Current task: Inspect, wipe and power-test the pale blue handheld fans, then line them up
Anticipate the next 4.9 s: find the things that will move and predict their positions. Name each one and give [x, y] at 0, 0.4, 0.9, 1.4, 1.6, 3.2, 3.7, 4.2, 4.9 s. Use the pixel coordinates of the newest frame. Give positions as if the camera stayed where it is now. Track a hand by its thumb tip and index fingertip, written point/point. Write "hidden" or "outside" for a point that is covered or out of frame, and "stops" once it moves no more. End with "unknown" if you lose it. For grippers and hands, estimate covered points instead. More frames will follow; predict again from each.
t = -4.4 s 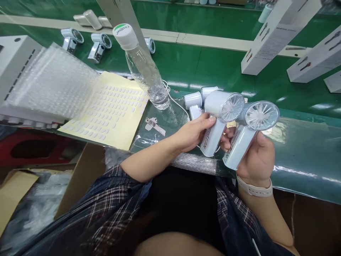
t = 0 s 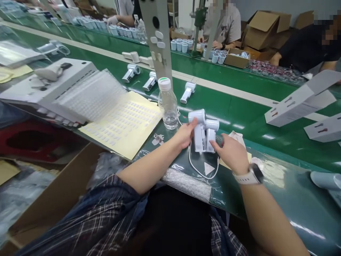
pale blue handheld fan: [198, 127] [201, 130] [192, 125] [189, 127] [191, 128] [214, 133] [216, 137] stops
pale blue handheld fan: [211, 133] [204, 139] [204, 122] [200, 124] [202, 125] [249, 154] [245, 153] [244, 153] [237, 153]
white charging cable: [201, 174] [204, 176] [189, 178] [188, 171] [188, 171] [189, 130] stops
left hand: [201, 116]/[201, 125] [196, 116]/[208, 130] [181, 115]/[199, 133] [178, 124]/[201, 137] [182, 121]/[201, 138] [213, 142]/[213, 142] [218, 162]/[215, 144] [217, 160]/[215, 142] [220, 154]/[215, 143]
right hand: [215, 141]/[220, 140] [216, 153]/[217, 155] [197, 166]/[197, 165] [196, 163]/[196, 175] [195, 163]/[197, 175] [229, 164]/[233, 154] [231, 167]/[231, 158] [231, 166]/[230, 157] [232, 163]/[230, 158]

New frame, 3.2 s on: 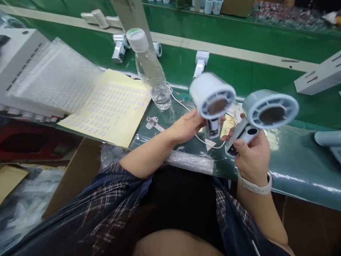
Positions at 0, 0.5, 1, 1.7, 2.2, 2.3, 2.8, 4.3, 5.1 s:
pale blue handheld fan: [212, 103] [214, 108] [211, 106] [214, 107] [215, 109] [215, 110] [214, 115] [220, 111] [216, 139]
pale blue handheld fan: [261, 119] [250, 121] [250, 121] [246, 122] [245, 125] [247, 125] [239, 126] [257, 123] [251, 151]
left hand: [212, 115]/[212, 115] [219, 136]/[214, 117] [218, 134]/[215, 115] [221, 127]/[214, 116] [221, 126]/[215, 115] [222, 125]/[215, 114] [212, 113]/[207, 115] [218, 127]/[220, 119] [220, 139]/[226, 126]
right hand: [232, 137]/[235, 126] [234, 139]/[233, 130] [233, 139]/[232, 129] [234, 136]/[231, 130] [236, 136]/[231, 127] [237, 137]/[232, 129] [251, 127]/[230, 126] [265, 130]/[256, 120] [220, 155]/[237, 133]

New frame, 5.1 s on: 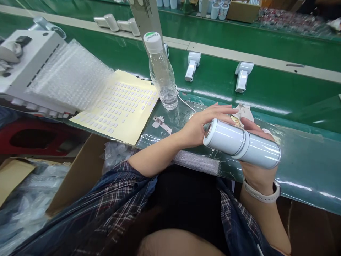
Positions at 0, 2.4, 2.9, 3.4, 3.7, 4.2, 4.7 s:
pale blue handheld fan: [224, 138] [180, 113] [197, 130] [197, 120] hidden [296, 131] [332, 148]
pale blue handheld fan: hidden hidden hidden hidden hidden [330, 135] outside
pale blue handheld fan: [243, 75] [243, 75] [243, 75] [243, 75] [243, 75] [243, 75] [282, 72]
left hand: [228, 138]/[234, 126] [208, 117]/[197, 108] [193, 155]/[194, 137] [211, 137]/[199, 119] [221, 141]/[228, 116] [232, 148]/[242, 111] [227, 141]/[228, 127]
right hand: [227, 154]/[246, 133] [308, 170]/[301, 158] [311, 173]/[273, 165] [302, 170]/[294, 155] [247, 139]/[269, 119] [279, 142]/[314, 127] [265, 93]/[266, 92]

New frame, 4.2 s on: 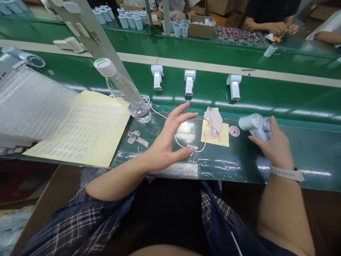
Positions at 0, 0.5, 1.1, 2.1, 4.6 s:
pale blue handheld fan: [253, 126] [272, 135] stops
pale blue handheld fan: [266, 127] [298, 127] hidden hidden hidden
pale blue handheld fan: [234, 85] [228, 79] [170, 101] [176, 109] [194, 137]
pale blue handheld fan: [189, 81] [189, 81] [173, 112] [155, 117] [173, 136]
white charging cable: [181, 146] [181, 146] [181, 146] [162, 167] [173, 155]
left hand: [197, 152]/[199, 118] [198, 146]/[199, 132] [167, 109]/[183, 112] [136, 114]/[173, 123] [161, 127]/[186, 148]
right hand: [247, 136]/[269, 119] [229, 96]/[231, 95] [183, 127]/[186, 118] [175, 150]/[180, 156] unknown

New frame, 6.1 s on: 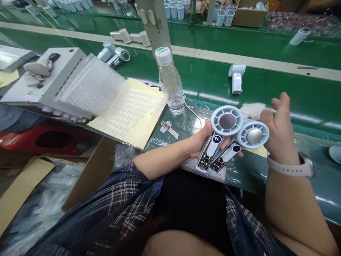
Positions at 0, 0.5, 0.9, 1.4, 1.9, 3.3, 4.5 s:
pale blue handheld fan: [245, 141] [274, 127] [266, 136] [259, 133] [257, 135] [310, 180] [263, 136]
pale blue handheld fan: [220, 132] [221, 111] [221, 112] [228, 118] [228, 121] [219, 117] [228, 122]
left hand: [207, 121]/[223, 150] [223, 124]/[228, 120] [230, 141]/[225, 120] [232, 145]/[228, 126] [230, 147]/[227, 128] [232, 142]/[228, 129] [234, 140]/[231, 130]
right hand: [261, 107]/[271, 94] [257, 146]/[256, 130] [249, 154]/[248, 143] [242, 147]/[242, 139] [243, 152]/[242, 142] [254, 165]/[263, 156] [265, 137]/[247, 137]

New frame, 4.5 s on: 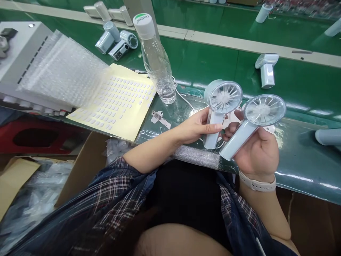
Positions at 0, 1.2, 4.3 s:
pale blue handheld fan: [256, 121] [265, 136] [307, 131]
pale blue handheld fan: [220, 108] [228, 122] [285, 129]
left hand: [226, 125]/[223, 117] [225, 136]/[227, 121] [136, 43]/[121, 4]
right hand: [258, 122]/[239, 123] [231, 142]/[252, 124] [283, 136]/[308, 126]

